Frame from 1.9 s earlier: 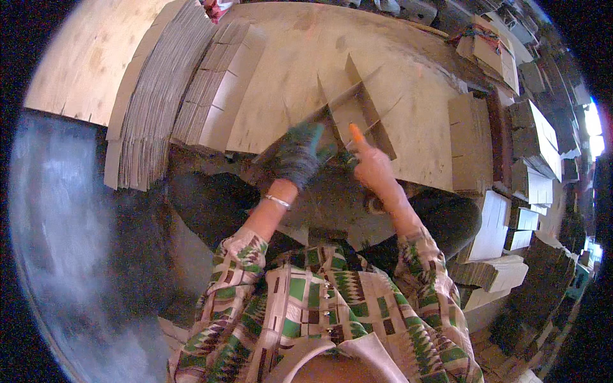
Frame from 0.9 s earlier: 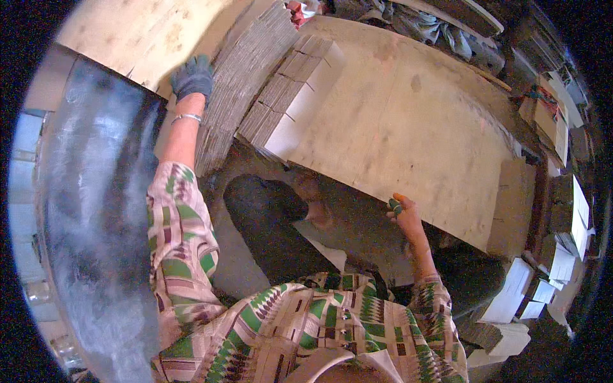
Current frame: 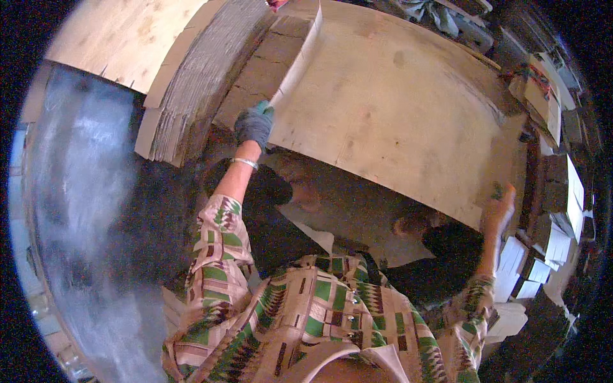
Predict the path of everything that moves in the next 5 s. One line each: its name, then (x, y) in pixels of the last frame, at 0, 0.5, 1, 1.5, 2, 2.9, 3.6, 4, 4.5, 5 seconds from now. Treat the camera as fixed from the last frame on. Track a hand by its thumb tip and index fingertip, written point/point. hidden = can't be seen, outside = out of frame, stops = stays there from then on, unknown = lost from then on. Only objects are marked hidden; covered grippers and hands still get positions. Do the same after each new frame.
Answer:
long slotted cardboard strip: (299, 59) (408, 129) (399, 133) (407, 136) (411, 141) (406, 160) (406, 160) (389, 151) (372, 166) (399, 162)
short slotted cardboard strip: (505, 161) (375, 111) (375, 115) (371, 124) (369, 114) (378, 171) (365, 160) (362, 146) stops
long slotted cardboard strip: hidden hidden hidden (289, 83) (300, 66) (386, 118) (396, 127) (373, 121) (373, 121) (363, 121)
short slotted cardboard strip: hidden hidden hidden hidden hidden hidden (505, 177) (501, 171) (443, 127) (433, 128)
left hand: (273, 111)/(268, 108) (355, 163)/(356, 158) (357, 161)/(358, 159) (336, 131)/(313, 104) (276, 107)/(271, 100) (370, 123)/(359, 104) (394, 152)/(388, 121) (399, 149)/(396, 146) (404, 159)/(398, 158) (395, 120)/(390, 115)
right hand: (494, 194)/(501, 181) (392, 168)/(397, 132) (398, 171)/(401, 135) (402, 172)/(402, 140) (386, 150)/(384, 115) (421, 167)/(418, 145) (498, 193)/(506, 189) (508, 196)/(514, 187) (443, 176)/(461, 141) (437, 177)/(450, 144)

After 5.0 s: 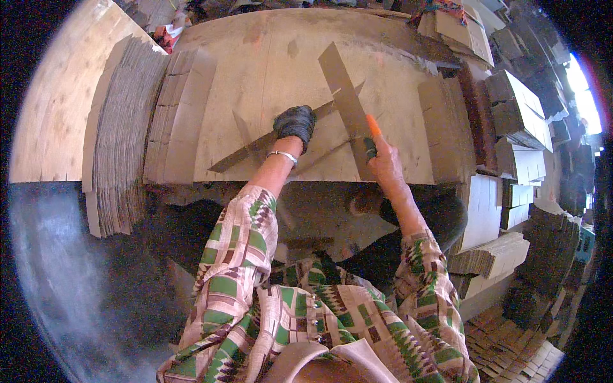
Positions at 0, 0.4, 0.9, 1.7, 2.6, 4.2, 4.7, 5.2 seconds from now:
short slotted cardboard strip: (255, 155) (255, 155) (278, 175) (275, 175) (261, 153) hidden hidden hidden
long slotted cardboard strip: (283, 129) (287, 131) (296, 124) (285, 124) (291, 123) hidden hidden hidden
short slotted cardboard strip: (350, 109) (343, 120) (346, 117) (332, 97) (352, 111) hidden hidden hidden
short slotted cardboard strip: hidden hidden (446, 129) (349, 102) (318, 116) hidden hidden hidden
left hand: (312, 116)/(307, 113) (310, 115)/(308, 116) (316, 125)/(304, 109) (306, 171)/(300, 155) (307, 168)/(307, 167) (90, 120)/(85, 114) (177, 112)/(165, 101) (292, 133)/(288, 117)
right hand: (371, 154)/(371, 118) (366, 152)/(357, 117) (383, 147)/(378, 114) (376, 148)/(376, 115) (352, 160)/(338, 125) (311, 174)/(308, 169) (429, 171)/(435, 160) (482, 259)/(478, 260)

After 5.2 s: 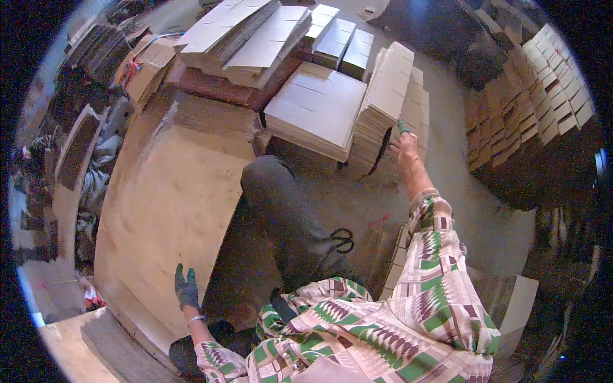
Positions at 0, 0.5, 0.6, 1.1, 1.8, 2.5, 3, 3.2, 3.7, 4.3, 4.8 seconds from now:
bundle of slotted cardboard strips: (385, 96) (388, 99) (389, 99) (392, 105) (390, 111) (391, 105) (356, 75) (254, 64) (161, 213) (187, 229) (203, 223)
left hand: (191, 271)/(180, 265) (255, 126)/(262, 113) (297, 124)/(299, 115) (358, 138)/(360, 145) (359, 136)/(361, 139) (357, 132)/(363, 134) (288, 138)/(303, 126) (201, 159)/(219, 129) (212, 237)/(192, 240) (208, 234)/(184, 211) (201, 229)/(183, 204)
right hand: (395, 127)/(397, 130) (386, 116)/(386, 129) (389, 117)/(386, 128) (392, 133)/(375, 144) (405, 134)/(388, 136) (402, 124)/(386, 125) (348, 143)/(365, 128) (300, 179)/(331, 120) (234, 193)/(213, 169) (243, 203)/(208, 182) (232, 190)/(195, 191)

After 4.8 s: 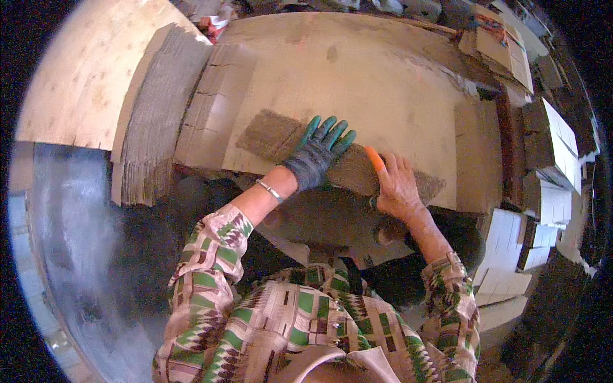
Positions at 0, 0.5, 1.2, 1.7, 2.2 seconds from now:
bundle of slotted cardboard strips: (340, 163) (344, 170) (261, 107) (254, 115) (240, 115)
left hand: (331, 159)/(351, 132) (332, 171)/(355, 142) (274, 107)/(239, 92) (266, 109)/(231, 95) (248, 122)/(214, 115)
right hand: (384, 185)/(373, 148) (438, 180)/(448, 171) (430, 179)/(425, 175) (424, 189)/(422, 183) (407, 188)/(407, 179)

